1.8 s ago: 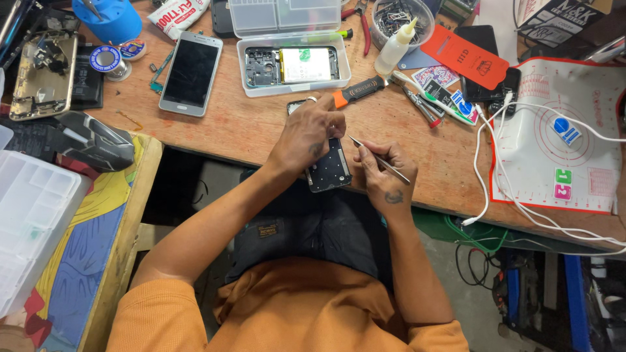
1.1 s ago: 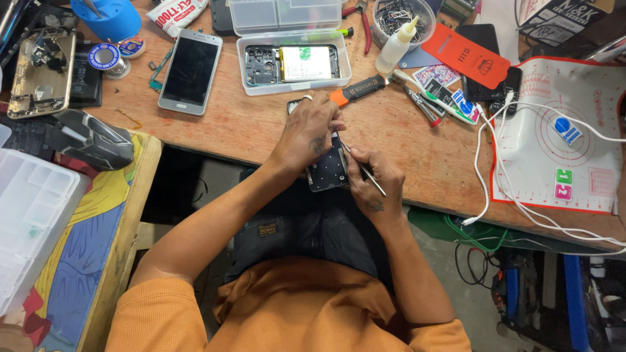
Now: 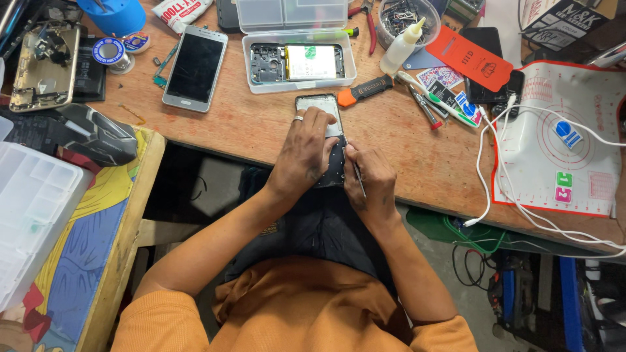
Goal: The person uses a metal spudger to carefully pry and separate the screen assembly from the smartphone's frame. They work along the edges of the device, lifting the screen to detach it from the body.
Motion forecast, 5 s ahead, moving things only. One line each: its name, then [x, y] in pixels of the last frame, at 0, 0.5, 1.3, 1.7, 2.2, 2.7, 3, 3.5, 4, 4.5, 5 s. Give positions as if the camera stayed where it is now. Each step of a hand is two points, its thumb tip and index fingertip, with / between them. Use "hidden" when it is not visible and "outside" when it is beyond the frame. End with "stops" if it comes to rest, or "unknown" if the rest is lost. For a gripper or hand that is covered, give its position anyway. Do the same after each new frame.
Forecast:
thin metal spudger: [356, 170] [364, 163] [355, 171] [356, 173] [358, 166] [359, 165] [378, 161] [384, 160] [369, 169] stops
left hand: [333, 140]/[332, 120] [332, 143]/[331, 124] [335, 145]/[334, 126] [335, 147]/[333, 126] [335, 145]/[333, 127] [335, 147]/[336, 127] [334, 144]/[337, 126] [334, 132]/[335, 134] [343, 126]/[339, 127] [335, 122]/[336, 120] [336, 114]/[334, 114]
right hand: [348, 155]/[348, 150] [351, 149]/[354, 145] [350, 162]/[347, 152] [348, 163]/[348, 156] [347, 152]/[349, 149] [349, 153]/[352, 148] [361, 150]/[362, 145] [366, 150]/[369, 146] [353, 157]/[358, 152] stops

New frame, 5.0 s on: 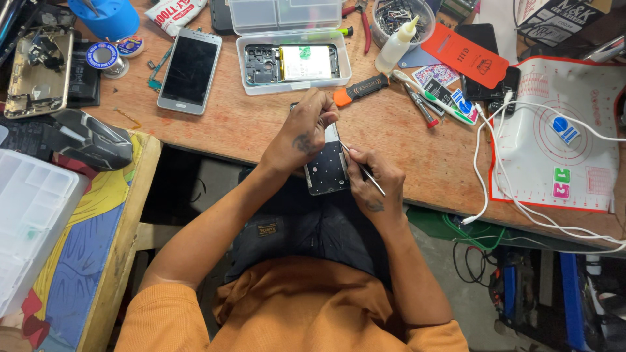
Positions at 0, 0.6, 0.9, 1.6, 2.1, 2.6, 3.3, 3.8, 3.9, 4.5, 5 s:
thin metal spudger: [363, 169] [362, 168] [364, 168] [369, 165] [371, 163] [360, 165] [357, 164] [359, 158] [357, 157] [377, 154] [369, 165]
left hand: [332, 113]/[329, 113] [335, 98]/[322, 108] [336, 127]/[317, 138] [339, 147]/[337, 142] [330, 140]/[310, 149] [333, 145]/[331, 116] [331, 147]/[328, 116] [332, 148]/[329, 113] [333, 147]/[330, 112] [335, 133]/[338, 128] [332, 126]/[335, 125]
right hand: [348, 156]/[353, 152] [348, 157]/[353, 153] [349, 156]/[355, 152] [355, 154]/[357, 149] [355, 152]/[357, 149] [347, 151]/[353, 147] [345, 151]/[351, 147] [346, 145]/[350, 142] [345, 145]/[348, 140] [359, 144]/[359, 141] [353, 153]/[357, 150]

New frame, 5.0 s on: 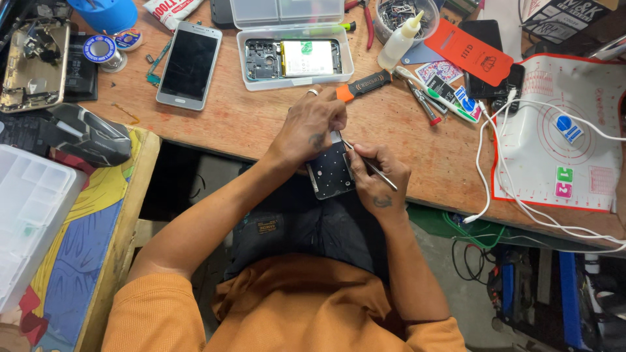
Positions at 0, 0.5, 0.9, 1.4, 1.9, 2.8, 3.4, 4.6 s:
thin metal spudger: [370, 164] [368, 166] [367, 167] [366, 167] [367, 166] [363, 164] [355, 161] [379, 152]
left hand: [333, 124]/[335, 124] [333, 119]/[336, 119] [336, 112]/[335, 112] [334, 130]/[334, 128] [334, 122]/[335, 124] [325, 117]/[331, 111] [323, 127]/[329, 104] [329, 129]/[332, 128]
right hand: [353, 152]/[357, 149] [350, 151]/[357, 148] [350, 151]/[356, 150] [348, 152]/[354, 149] [349, 151]/[355, 149] [350, 150]/[354, 148] [341, 145]/[347, 144] [361, 141]/[365, 140]

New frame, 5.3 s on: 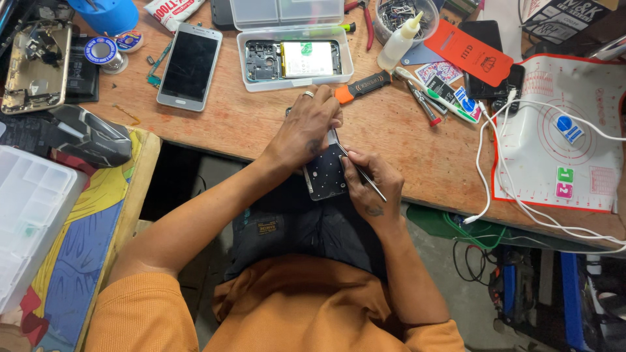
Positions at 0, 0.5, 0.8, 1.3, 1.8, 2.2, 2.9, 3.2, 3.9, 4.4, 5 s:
thin metal spudger: [361, 172] [360, 174] [361, 174] [353, 178] [346, 182] [345, 184] [348, 184] [347, 182] [347, 184] [350, 181] [362, 179]
left hand: [335, 120]/[335, 118] [332, 116]/[332, 113] [326, 108]/[327, 110] [315, 71]/[319, 79] [299, 26]/[306, 41] [317, 37]/[308, 65] [318, 115]/[321, 118] [327, 110]/[323, 113] [321, 91]/[314, 100] [314, 126]/[310, 103] [321, 128]/[309, 88]
right hand: [344, 158]/[351, 154] [344, 159]/[352, 156] [344, 159]/[351, 156] [342, 164]/[343, 157] [336, 169]/[336, 162] [336, 168]/[336, 162] [336, 166]/[338, 162] [338, 167]/[338, 161] [337, 166]/[337, 163] [339, 164]/[343, 161] [347, 163]/[354, 161]

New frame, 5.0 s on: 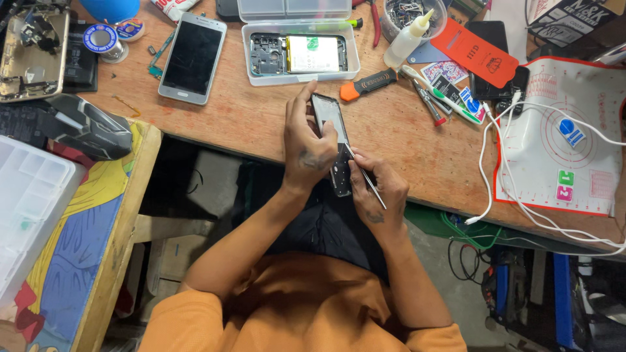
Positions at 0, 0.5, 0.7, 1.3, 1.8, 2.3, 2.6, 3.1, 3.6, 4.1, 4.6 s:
thin metal spudger: [366, 178] [366, 168] [365, 167] [365, 178] [369, 171] [366, 178] [364, 168] [367, 177] [372, 168] [365, 156] [366, 149]
left hand: [326, 126]/[314, 86] [329, 123]/[319, 75] [331, 122]/[319, 73] [331, 123]/[321, 75] [330, 122]/[318, 74] [335, 120]/[327, 74] stops
right hand: [352, 162]/[358, 159] [352, 155]/[360, 149] [352, 154]/[359, 150] [353, 164]/[358, 161] [354, 156]/[361, 156] [358, 169]/[358, 158] [355, 157]/[356, 147] [359, 165]/[361, 160] [361, 156]/[365, 153] [355, 144]/[359, 141] [358, 141]/[360, 133]

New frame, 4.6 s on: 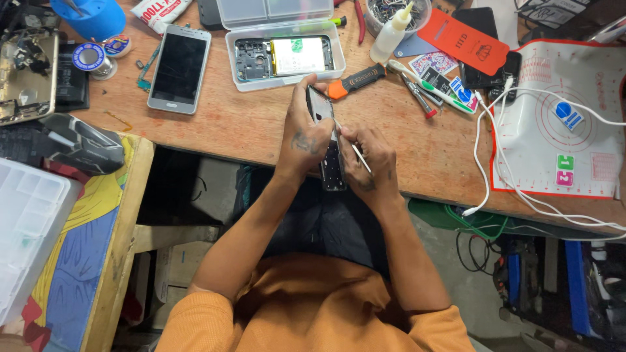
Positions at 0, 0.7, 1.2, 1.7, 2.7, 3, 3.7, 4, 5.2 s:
black and silver phone frame: [327, 139] [327, 140] [327, 143] [328, 144] [318, 155] [318, 155] [319, 154] [322, 157] [321, 164]
left hand: [323, 119]/[313, 77] [324, 121]/[312, 78] [323, 123]/[314, 80] [325, 125]/[315, 83] [326, 135]/[324, 103] [326, 135]/[323, 109] [327, 133]/[322, 105] [327, 136]/[323, 112] [321, 140]/[313, 114]

